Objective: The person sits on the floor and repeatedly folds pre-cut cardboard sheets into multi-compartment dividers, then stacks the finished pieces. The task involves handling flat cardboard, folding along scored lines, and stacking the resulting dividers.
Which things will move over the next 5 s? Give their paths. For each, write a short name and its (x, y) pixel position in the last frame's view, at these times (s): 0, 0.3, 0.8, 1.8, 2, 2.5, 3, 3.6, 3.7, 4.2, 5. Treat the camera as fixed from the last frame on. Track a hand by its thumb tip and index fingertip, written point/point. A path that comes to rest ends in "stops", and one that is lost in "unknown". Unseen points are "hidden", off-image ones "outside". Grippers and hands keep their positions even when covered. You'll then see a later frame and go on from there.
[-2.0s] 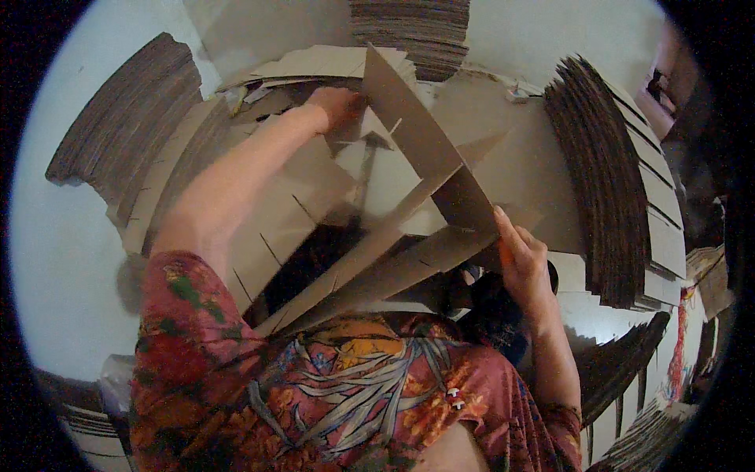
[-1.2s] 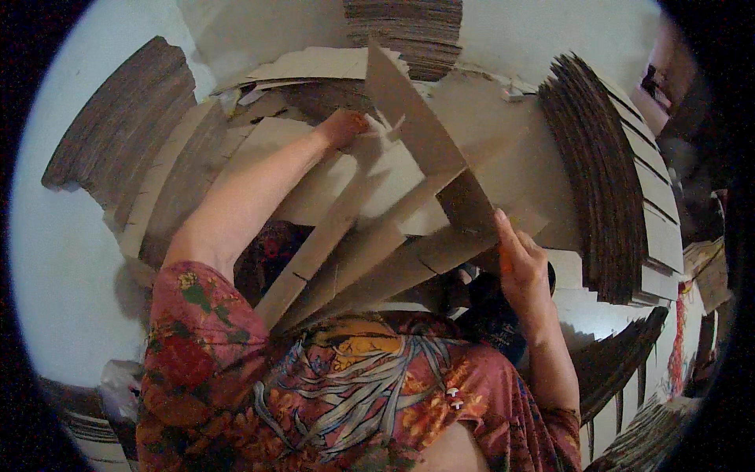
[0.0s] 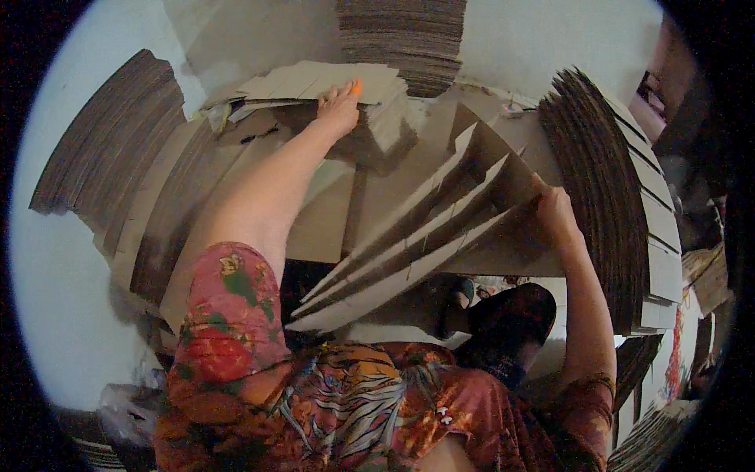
cardboard divider grid: (460, 212) (466, 207) (402, 271) (430, 229) (426, 228) (425, 204) (438, 241) (451, 246) (464, 238) (437, 220) (401, 270)
long slotted cardboard strip: (389, 224) (402, 212) (392, 210) (368, 207) (377, 208) hidden hidden hidden hidden hidden hidden
short slotted cardboard sheet: (324, 81) (320, 83) (488, 151) (514, 199) (512, 198) (501, 189) (508, 196) (510, 207) (509, 216) (486, 194) hidden
short slotted cardboard sheet: hidden hidden hidden hidden hidden hidden hidden hidden hidden (325, 88) (464, 148)
left hand: (351, 110)/(355, 91) (350, 93)/(349, 91) (453, 216)/(467, 183) (330, 207)/(333, 202) (352, 203)/(355, 186) (482, 251)/(479, 238) (460, 218)/(455, 204) (457, 208)/(453, 201) (463, 212)/(457, 201) (380, 142)/(371, 118) (447, 185)/(464, 171)
right hand: (542, 199)/(533, 175) (540, 179)/(543, 155) (563, 185)/(548, 177) (563, 249)/(564, 238) (555, 253)/(555, 244) (543, 248)/(541, 238) (550, 271)/(558, 240) (555, 276)/(550, 240) (550, 277)/(544, 240) (530, 251)/(523, 220) (535, 185)/(513, 181)

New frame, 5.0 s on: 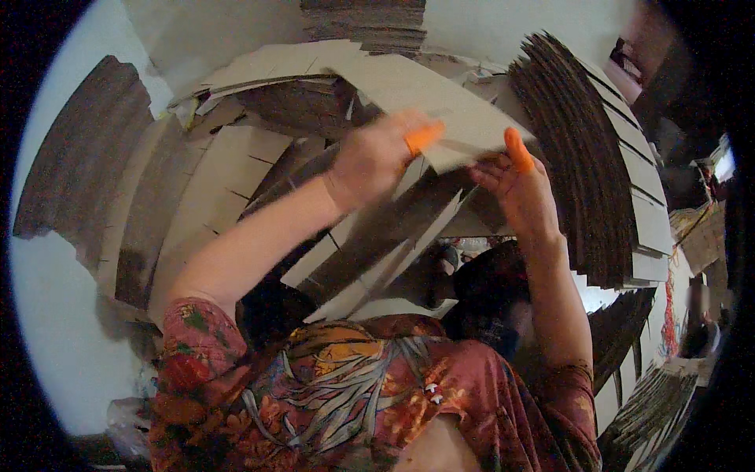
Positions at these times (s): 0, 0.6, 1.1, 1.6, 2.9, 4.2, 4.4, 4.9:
cardboard divider grid: (377, 236) (377, 236) (387, 190) (400, 203) (407, 180) (361, 257) (361, 257) (381, 191)
short slotted cardboard sheet: (431, 106) (451, 136) (434, 148) (430, 148) (433, 168) hidden hidden hidden
short slotted cardboard sheet: hidden hidden hidden hidden (278, 63) (409, 119) (456, 105) (428, 152)
left hand: (417, 145)/(433, 129) (353, 78)/(346, 64) (359, 93)/(352, 87) (397, 178)/(389, 164) (342, 113)/(334, 99) (398, 197)/(415, 176) (308, 213)/(299, 186) (286, 230)/(289, 223)
right hand: (508, 137)/(485, 136) (524, 216)/(523, 202) (492, 229)/(492, 220) (495, 228)/(503, 181) (499, 221)/(488, 186) (503, 157)/(488, 145) (533, 194)/(534, 175) (500, 220)/(501, 206)

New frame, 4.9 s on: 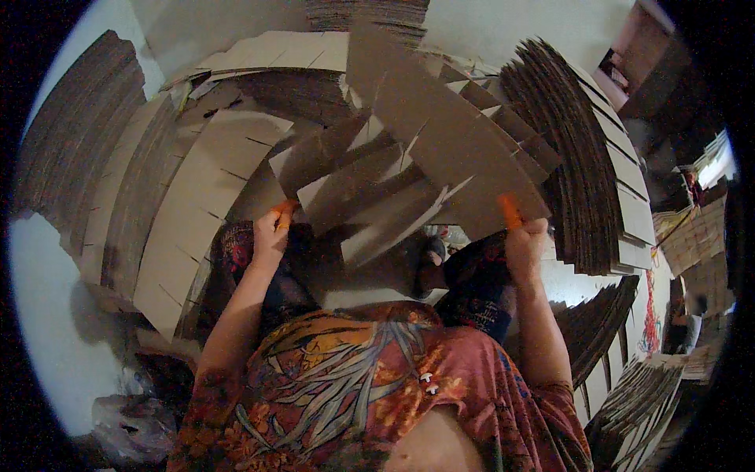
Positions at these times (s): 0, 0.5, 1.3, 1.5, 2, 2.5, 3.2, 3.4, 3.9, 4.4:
cardboard divider grid: (383, 177) (390, 180) (393, 180) (390, 179) (408, 176) (399, 182) (432, 160) (429, 163) (423, 153) (426, 146)
short slotted cardboard sheet: (442, 136) (439, 139) (440, 146) (437, 145) (438, 143) (450, 139) (432, 148) (429, 146) (417, 152) (423, 155)
left hand: (284, 214)/(287, 207) (291, 217)/(292, 210) (306, 231)/(304, 229) (322, 230)/(320, 226) (332, 221)/(333, 207) (331, 223)/(334, 209) (325, 219)/(314, 230) (328, 222)/(317, 232) (301, 205)/(302, 196) (321, 77)/(317, 56)
right hand: (500, 206)/(500, 193) (500, 209)/(500, 196) (495, 213)/(496, 202) (501, 214)/(503, 201) (502, 205)/(503, 198) (513, 202)/(511, 193) (479, 219)/(486, 196) (484, 217)/(496, 173) (477, 202)/(467, 166) (478, 213)/(469, 177)

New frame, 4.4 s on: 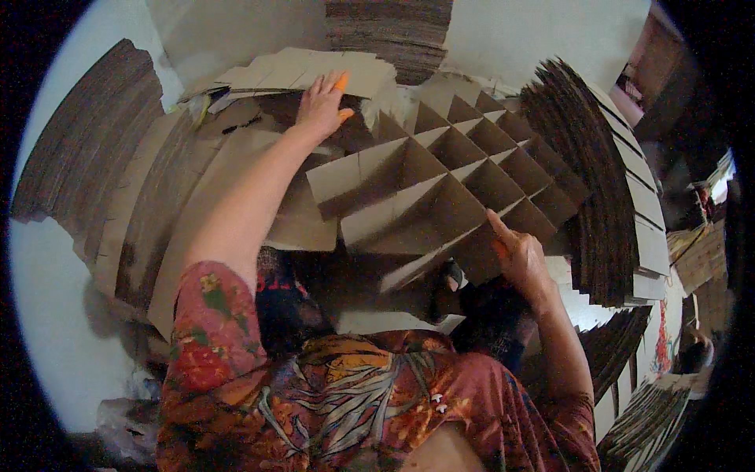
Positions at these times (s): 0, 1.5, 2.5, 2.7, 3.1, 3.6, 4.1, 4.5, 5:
cardboard divider grid: (448, 177) (382, 217) (453, 196) (458, 200) (456, 201) (454, 204) (450, 205) (451, 198) (484, 248)
short slotted cardboard sheet: (307, 71) (434, 166) (402, 206) (394, 217) (389, 214) (392, 218) (401, 228) hidden hidden
left hand: (343, 101)/(339, 80) (346, 123)/(334, 92) (340, 246)/(329, 226) (358, 267)/(347, 243) (384, 274)/(379, 264) (360, 255)/(353, 239) (366, 238)/(365, 228) (361, 246)/(361, 222) (410, 293)/(418, 274)
right hand: (497, 246)/(490, 211) (512, 240)/(513, 219) (457, 284)/(464, 262) (471, 279)/(498, 231) (465, 287)/(463, 246) (469, 285)/(478, 244) (464, 289)/(455, 244) (529, 231)/(558, 208) (493, 252)/(493, 223)

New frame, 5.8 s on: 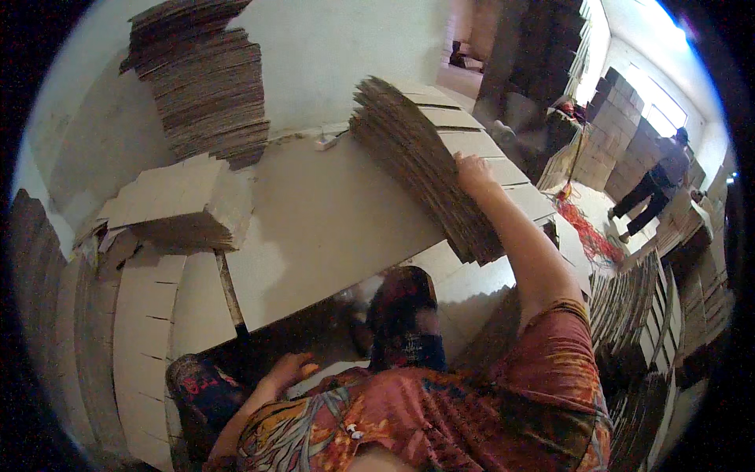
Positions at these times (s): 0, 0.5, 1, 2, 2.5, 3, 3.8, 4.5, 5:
short slotted cardboard sheet: (165, 191) (165, 191) (151, 191) (305, 309) (298, 308) stops
left hand: (316, 366)/(314, 358) (252, 303)/(247, 286) (171, 188)/(173, 182) (180, 388)/(159, 381) (163, 373)/(147, 363) (154, 327)/(147, 324) (159, 325)/(147, 316) (152, 329)/(142, 315) (153, 329)/(141, 316)
right hand: (461, 173)/(456, 155) (435, 203)/(437, 172) (336, 336)/(328, 316) (345, 314)/(335, 309) (337, 321)/(330, 312) (337, 324)/(336, 322) (331, 321)/(327, 320) stops

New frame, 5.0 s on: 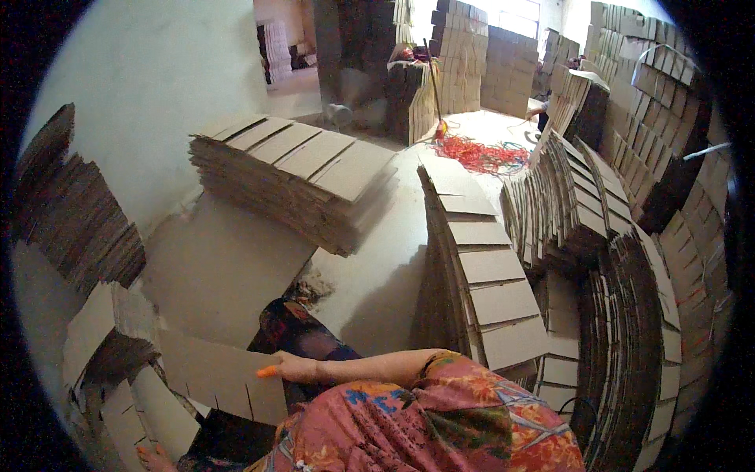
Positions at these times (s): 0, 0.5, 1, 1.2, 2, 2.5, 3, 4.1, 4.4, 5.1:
short slotted cardboard sheet: (222, 375) (223, 374) (221, 377) (223, 375) (218, 376) (219, 368) (193, 355) (178, 348) (174, 363) (173, 361)
long slotted cardboard strip: (124, 425) (124, 425) (124, 425) (124, 425) (124, 425) outside (113, 469) (194, 430) (220, 431) (231, 437)
left hand: (151, 451)/(136, 445) (153, 445)/(136, 445) (146, 445)/(138, 448) (148, 444)/(138, 444) (152, 436)/(137, 436) (154, 430)/(129, 426) (134, 413)/(129, 415) (193, 377)/(195, 371) (173, 386)/(160, 379) (137, 420)/(134, 422)
right hand: (261, 374)/(256, 374) (261, 374)/(260, 373) (263, 375)/(262, 374) (264, 377)/(262, 377) (265, 377)/(262, 375) (275, 368)/(270, 364) (265, 363)/(262, 359) (222, 338)/(220, 332) (219, 361)/(205, 338) (227, 345)/(195, 338)

